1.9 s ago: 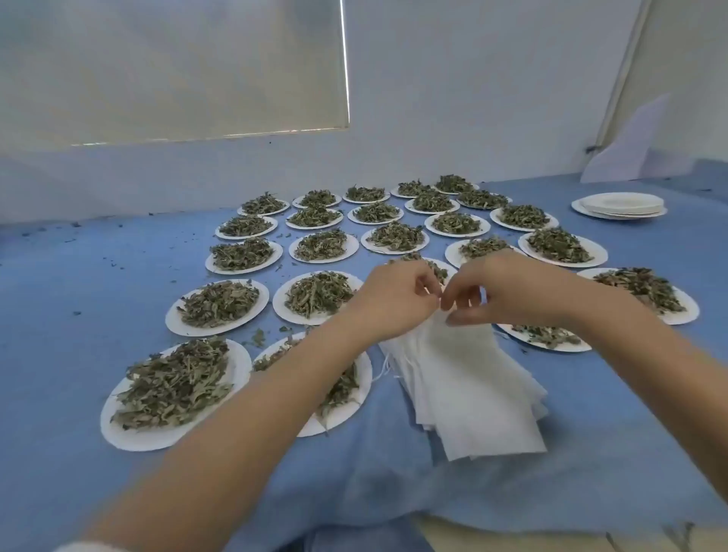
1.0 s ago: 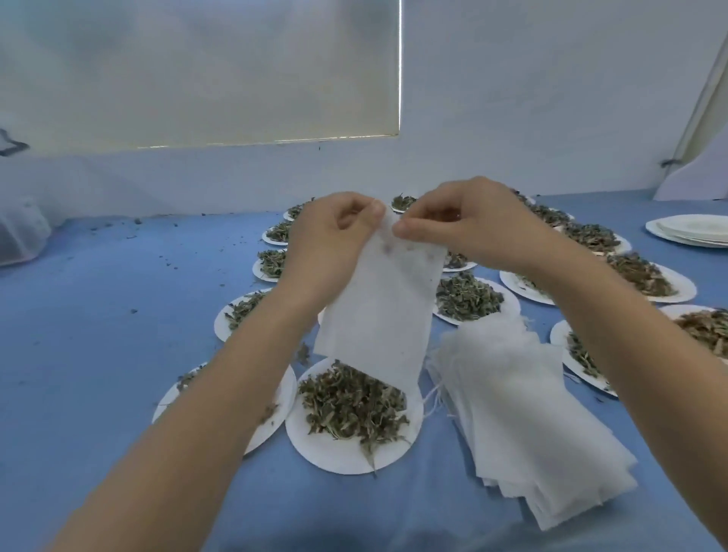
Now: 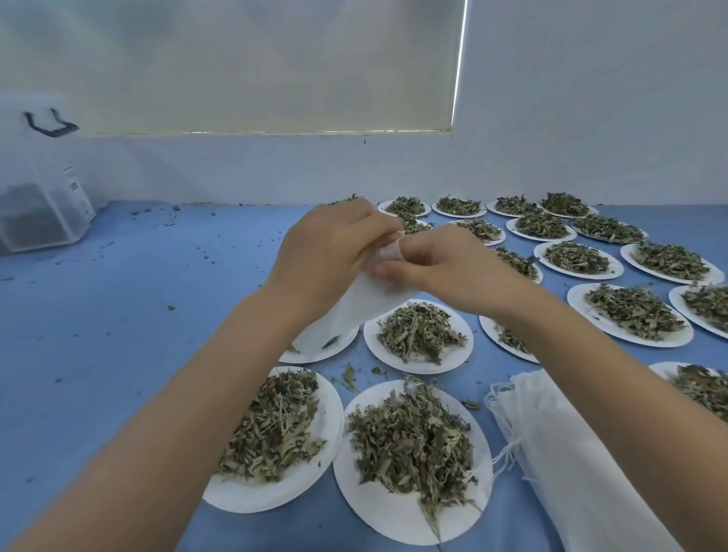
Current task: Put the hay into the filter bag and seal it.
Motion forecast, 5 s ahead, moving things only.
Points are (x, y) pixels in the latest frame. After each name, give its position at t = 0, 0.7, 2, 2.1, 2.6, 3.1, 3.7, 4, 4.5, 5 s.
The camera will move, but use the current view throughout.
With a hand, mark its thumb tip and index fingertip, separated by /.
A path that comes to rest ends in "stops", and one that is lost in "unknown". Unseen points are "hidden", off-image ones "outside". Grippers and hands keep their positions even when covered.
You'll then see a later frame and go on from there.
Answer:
white filter bag: (355, 298) (276, 303) (288, 369) (293, 369) (364, 347) (366, 354) (368, 366) (361, 360) (371, 360) (378, 367)
left hand: (391, 228)/(393, 227) (345, 314)/(351, 263) (343, 368)/(341, 323) (355, 362)/(346, 329) (374, 364)/(354, 338) (376, 371)/(367, 334) (371, 384)/(365, 344) (379, 378)/(375, 341) (381, 379)/(372, 357) (390, 389)/(375, 364)
right hand: (373, 266)/(390, 289) (355, 264)/(327, 274) (378, 350)/(362, 344) (370, 352)/(352, 345) (378, 353)/(368, 321) (408, 327)/(413, 309) (393, 373)/(380, 353) (387, 360)/(369, 352) (392, 355)/(386, 359) (384, 378)/(369, 383)

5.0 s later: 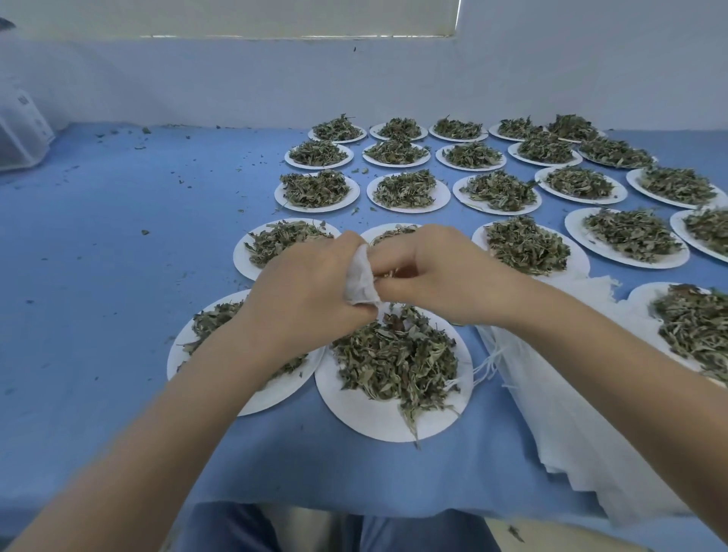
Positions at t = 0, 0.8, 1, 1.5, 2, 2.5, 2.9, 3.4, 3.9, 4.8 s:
white filter bag: (359, 279) (354, 295) (358, 287) (347, 277) (359, 274) (361, 276) (360, 277) (354, 296) (354, 291) (359, 286)
left hand: (372, 301)/(357, 276) (367, 315)/(355, 276) (372, 308)/(358, 266) (378, 301)/(370, 267) (384, 300)/(357, 274) (389, 297)/(376, 262) (391, 302)/(372, 251) (354, 322)/(345, 286) (357, 316)/(345, 279) (375, 304)/(359, 281)
right hand: (365, 289)/(349, 294) (405, 298)/(392, 279) (397, 284)/(377, 268) (381, 274)/(358, 261) (363, 282)/(366, 240) (390, 281)/(373, 260) (364, 283)/(354, 252) (402, 375)/(391, 333) (410, 295)/(392, 273) (364, 282)/(340, 276)

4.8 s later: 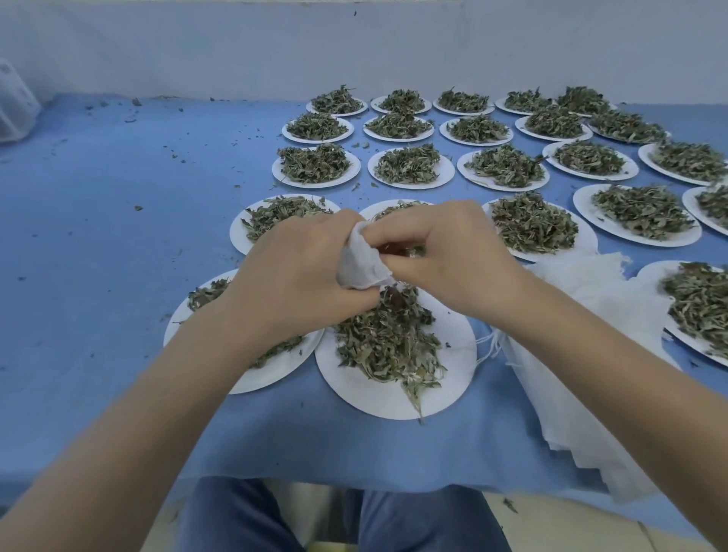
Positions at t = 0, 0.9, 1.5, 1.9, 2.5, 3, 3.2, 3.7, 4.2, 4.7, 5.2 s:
white filter bag: (359, 262) (335, 272) (340, 273) (360, 270) (356, 269) (349, 259) (348, 258) (381, 272) (348, 264) (357, 273) (355, 272)
portion of dried green hay: (389, 339) (383, 341) (396, 306) (398, 335) stops
left hand: (377, 280)/(359, 257) (328, 301)/(327, 260) (335, 302)/(332, 261) (369, 300)/(351, 262) (370, 296)/(360, 262) (381, 285)/(352, 255) (371, 283)/(357, 244) (400, 286)/(381, 265) (342, 293)/(348, 235) (352, 298)/(356, 241) (348, 300)/(354, 244)
right hand: (365, 257)/(340, 250) (361, 335)/(354, 299) (393, 250)/(383, 243) (367, 269)/(368, 237) (378, 272)/(356, 261) (386, 282)/(356, 232) (379, 270)/(371, 234) (386, 274)/(381, 289) (388, 279)/(367, 244) (378, 331)/(385, 301) (387, 311)/(380, 297)

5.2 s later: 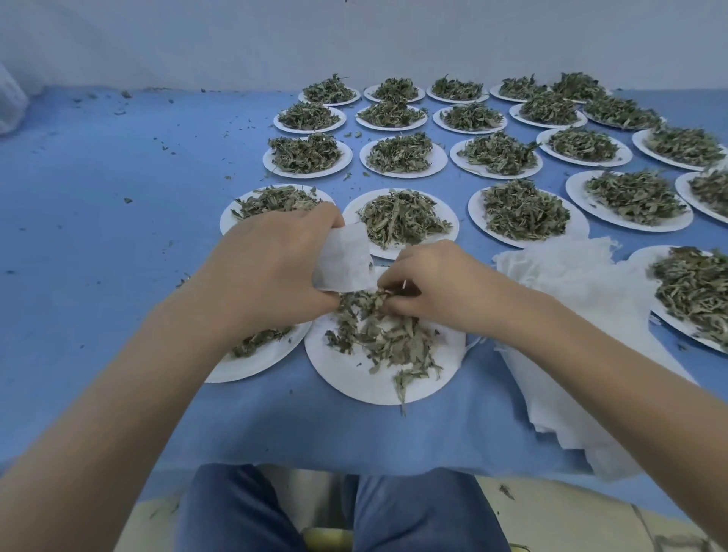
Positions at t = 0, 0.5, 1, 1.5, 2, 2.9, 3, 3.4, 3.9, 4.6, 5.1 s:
white filter bag: (342, 259) (334, 257) (334, 243) (352, 246) (357, 244) (348, 246) (342, 249) (300, 234) (298, 234) (319, 252) (330, 246)
portion of dried green hay: (384, 324) (388, 265) (369, 234) (387, 334) (387, 334) (387, 334) (387, 334) (387, 334) (379, 326) (377, 250) (369, 239)
left hand: (335, 287)/(340, 231) (323, 282)/(329, 230) (355, 270)/(329, 224) (368, 273)/(341, 240) (385, 263)/(353, 245) (369, 286)/(359, 209) (351, 289)/(345, 216) (297, 276)/(308, 213) (296, 271)/(301, 221) (315, 281)/(314, 242) (351, 279)/(337, 234)
right hand: (376, 299)/(370, 284) (384, 255)/(371, 241) (359, 260)/(343, 216) (358, 250)/(333, 230) (361, 243)/(346, 243) (355, 262)/(333, 233) (354, 268)/(327, 218) (365, 263)/(354, 253) (345, 338)/(339, 289) (365, 256)/(346, 232) (356, 257)/(342, 223)

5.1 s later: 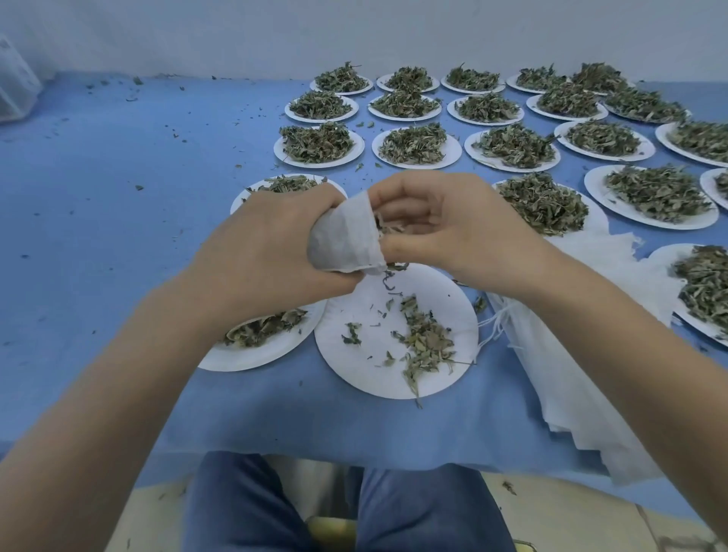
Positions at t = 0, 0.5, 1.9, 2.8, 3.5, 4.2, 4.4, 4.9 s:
white filter bag: (344, 237) (358, 249) (356, 268) (378, 248) (388, 248) (374, 248) (348, 238) (323, 266)
portion of dried green hay: (384, 230) (424, 340) (424, 332) (403, 235) hidden hidden hidden hidden
left hand: (365, 271)/(351, 225) (390, 277)/(358, 253) (360, 296)/(358, 259) (414, 278)/(377, 253) (424, 276)/(398, 253) (376, 291)/(356, 257) (340, 284)/(336, 237) (311, 304)/(306, 269)
right hand: (370, 249)/(357, 213) (376, 248)/(353, 236) (410, 377)/(388, 294) (389, 251)/(364, 231) (379, 263)/(369, 267) (387, 264)/(361, 266) (382, 254)/(343, 201) (393, 301)/(371, 294)

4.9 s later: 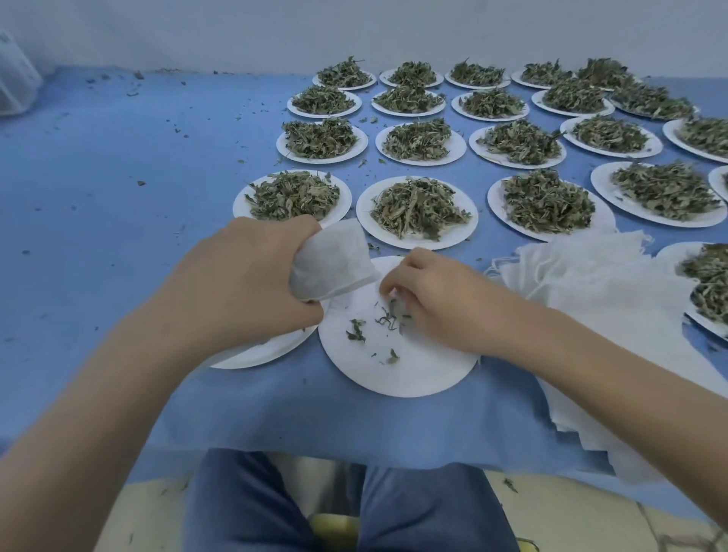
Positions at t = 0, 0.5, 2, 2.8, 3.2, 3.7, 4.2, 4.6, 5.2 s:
white filter bag: (328, 263) (325, 261) (347, 261) (339, 232) (288, 135) (127, 55) (86, 107) (86, 95) (79, 79)
white paper plate: (399, 328) (399, 328) (399, 328) (396, 303) (370, 222) (196, 84) (173, 94) (205, 102) (193, 63)
left hand: (315, 301)/(311, 266) (312, 299)/(307, 263) (359, 301)/(343, 249) (347, 264)/(333, 206) (315, 185)/(284, 139) (156, 83)/(121, 42) (91, 101)/(43, 90) (91, 103)/(69, 69) (181, 67)/(178, 40)
right hand: (398, 298)/(376, 291) (406, 321)/(367, 331) (400, 296)/(398, 240) (376, 382)/(409, 206) (370, 309)/(390, 113) (182, 124)/(219, 20) (143, 107)/(198, 71) (164, 111)/(195, 83) (185, 62)/(177, 2)

